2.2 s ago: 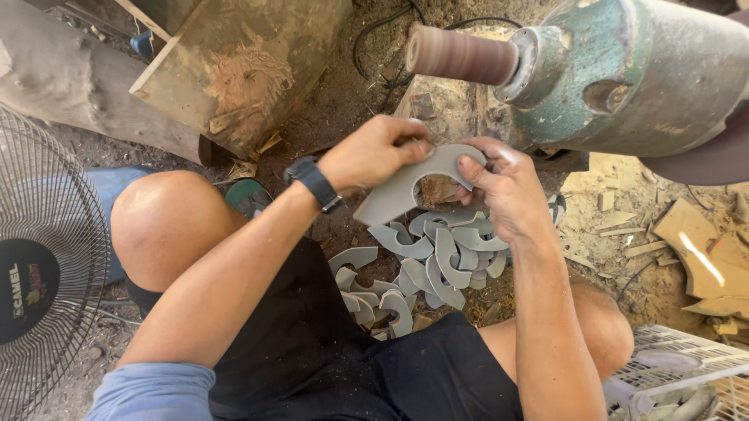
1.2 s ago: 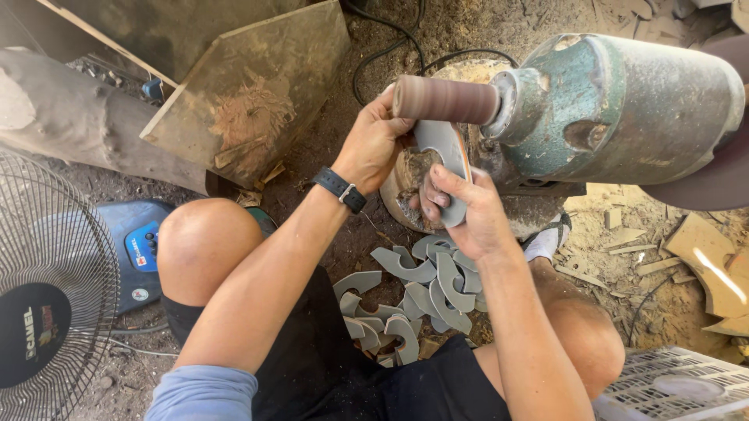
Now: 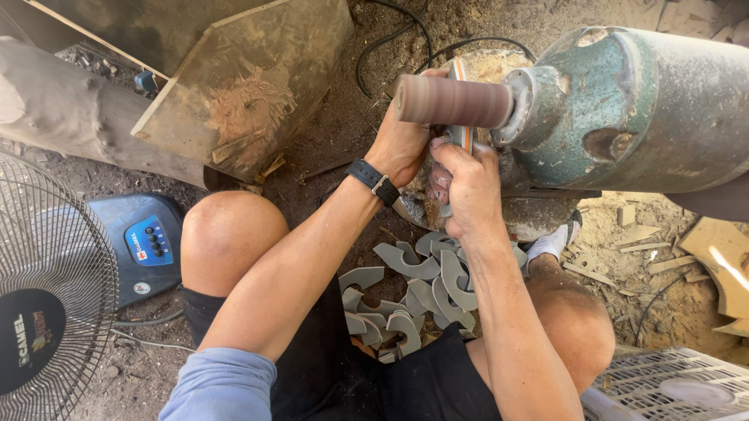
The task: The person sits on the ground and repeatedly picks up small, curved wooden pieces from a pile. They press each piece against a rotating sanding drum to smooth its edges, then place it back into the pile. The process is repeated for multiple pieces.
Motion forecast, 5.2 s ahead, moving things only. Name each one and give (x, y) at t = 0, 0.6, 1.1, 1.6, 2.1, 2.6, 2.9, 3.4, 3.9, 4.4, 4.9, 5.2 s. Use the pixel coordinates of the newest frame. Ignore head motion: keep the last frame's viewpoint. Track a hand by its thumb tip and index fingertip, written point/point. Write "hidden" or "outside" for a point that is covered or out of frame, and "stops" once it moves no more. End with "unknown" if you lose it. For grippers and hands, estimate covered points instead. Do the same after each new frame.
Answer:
grey curved wooden piece: (461, 131) (430, 179) (490, 251) (473, 250) hidden hidden hidden hidden hidden hidden hidden hidden
grey curved wooden piece: (360, 276) (360, 276) (360, 276) (369, 282) (387, 294) (447, 167) (485, 79) (500, 54) (498, 52) (494, 52) (493, 52) (484, 62)
left hand: (441, 92)/(449, 73) (400, 140)/(408, 139) (354, 272)/(358, 264) (356, 281)/(357, 262) (397, 222)/(400, 222) (435, 143)/(444, 139) (445, 116)/(456, 112) (453, 98)/(452, 98) (452, 97)/(458, 89) (453, 97)/(456, 91) (454, 111)/(463, 114) (449, 112)/(464, 104)
right hand: (436, 146)/(442, 156) (422, 222)/(431, 232) (487, 273)/(508, 267) (465, 276)/(481, 265) (400, 254)/(409, 236) (433, 177)/(433, 176) (439, 143)/(442, 151) (444, 124)/(439, 134) (445, 122)/(437, 124) (446, 125)/(439, 123) (446, 137)/(446, 143) (443, 143)/(450, 156)

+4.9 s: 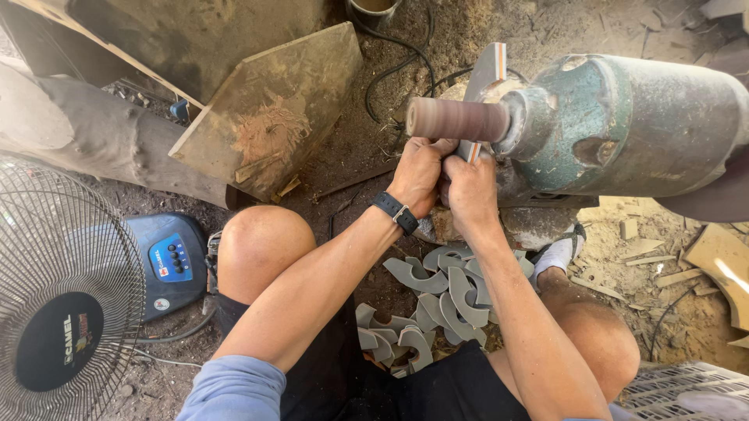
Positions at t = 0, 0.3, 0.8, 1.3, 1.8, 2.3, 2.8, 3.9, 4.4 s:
grey curved wooden piece: (483, 94) (473, 99) (483, 94) (484, 92) (473, 109) (468, 143) (475, 146) (472, 147) (465, 157)
left hand: (454, 137)/(463, 140) (450, 138)/(463, 131) (453, 123)/(453, 118) (454, 130)/(457, 124) (454, 146)/(467, 139) (452, 126)/(458, 115) (459, 131)/(468, 126) (458, 129)/(465, 122) (451, 146)/(465, 138)
right hand: (448, 161)/(448, 167) (446, 167)/(452, 179) (448, 148)/(445, 155) (449, 155)/(446, 166) (446, 176)/(453, 184) (454, 169)/(477, 169) (463, 173)/(481, 182) (456, 172)/(471, 181) (453, 187)/(472, 194)

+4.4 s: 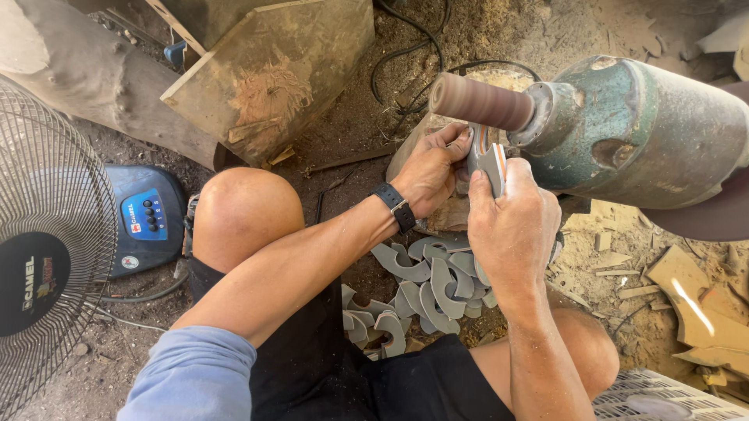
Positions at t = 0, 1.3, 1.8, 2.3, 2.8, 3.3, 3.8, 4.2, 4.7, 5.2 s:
grey curved wooden piece: (483, 145) (497, 134) (469, 158) (431, 197) (450, 140) (469, 144) (472, 134) (473, 132) (469, 140) (444, 267)
left hand: (468, 133)/(483, 127) (482, 120)/(489, 107) (456, 143)/(469, 145) (432, 186)/(438, 179) (410, 118)/(408, 104) (450, 112)/(462, 95) (464, 97)/(470, 83) (464, 95)/(470, 81) (458, 107)/(463, 98) (368, 243)/(376, 237)
right hand: (476, 171)/(493, 181) (481, 163)/(494, 162) (473, 183)/(482, 192) (463, 197)/(458, 186) (476, 184)/(476, 172) (461, 155)/(465, 175) (457, 135)/(456, 147) (458, 132)/(457, 144) (455, 150)/(455, 156) (444, 289)/(469, 298)

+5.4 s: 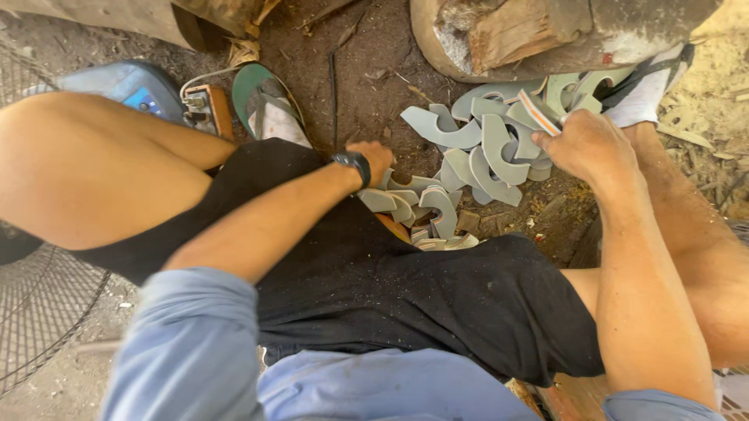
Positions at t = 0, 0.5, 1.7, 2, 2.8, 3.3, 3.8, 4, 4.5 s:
grey curved wooden piece: (541, 116) (523, 119) hidden hidden hidden hidden hidden hidden hidden
grey curved wooden piece: (442, 206) (445, 196) hidden hidden outside hidden hidden hidden outside
left hand: (377, 170)/(390, 165) (428, 197)/(440, 179) outside outside outside outside outside outside outside
right hand: (532, 138)/(566, 144) (494, 152)/(516, 132) outside outside outside outside outside outside outside

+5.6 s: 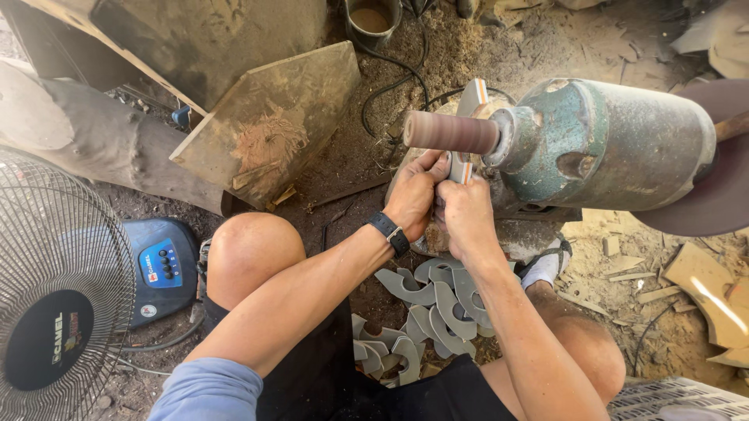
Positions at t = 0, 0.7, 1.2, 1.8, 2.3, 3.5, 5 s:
grey curved wooden piece: (467, 126) (466, 152) (465, 169) (459, 183) (464, 178) (464, 165) (443, 179)
left hand: (445, 162)/(458, 148) (448, 132)/(456, 131) (449, 155)/(460, 148) (445, 172)/(456, 164) (448, 165)/(462, 157) (453, 155)/(459, 145) (400, 177)/(400, 162)
right hand: (440, 184)/(446, 196) (462, 180)/(476, 184) (459, 192)/(473, 200) (458, 205)/(471, 211) (458, 200)/(470, 203) (452, 194)/(464, 191) (474, 223)/(471, 209)

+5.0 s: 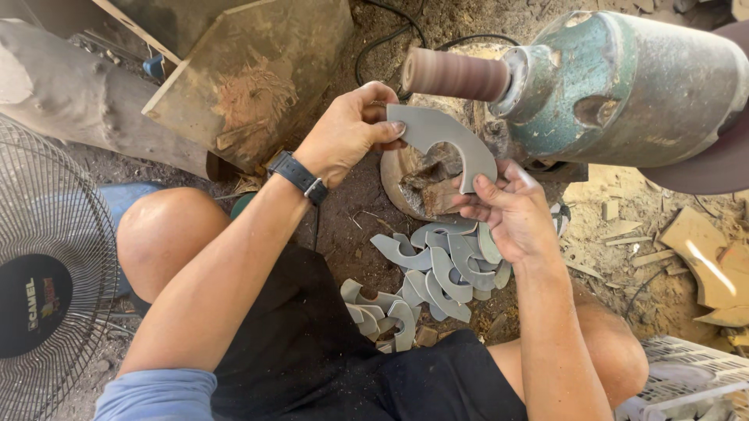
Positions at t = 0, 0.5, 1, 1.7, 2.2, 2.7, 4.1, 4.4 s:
grey curved wooden piece: (447, 129) (451, 130) (455, 113) (460, 111) (433, 176) (491, 233) hidden hidden
grey curved wooden piece: (405, 319) (405, 319) (405, 319) (405, 319) (405, 319) (405, 319) (439, 110) (488, 25)
left hand: (400, 126)/(399, 109) (434, 97)/(443, 86) (447, 83)/(452, 77) (441, 77)/(448, 64) (393, 128)/(398, 128) (366, 291)/(376, 285) (424, 130)/(432, 125) (447, 83)/(457, 87)
right hand: (479, 177)/(475, 163) (436, 146)/(439, 161) (436, 116)/(436, 129) (439, 118)/(440, 130) (429, 206)/(440, 218) (485, 253)/(512, 248) (417, 156)/(420, 155) (437, 110)/(435, 113)

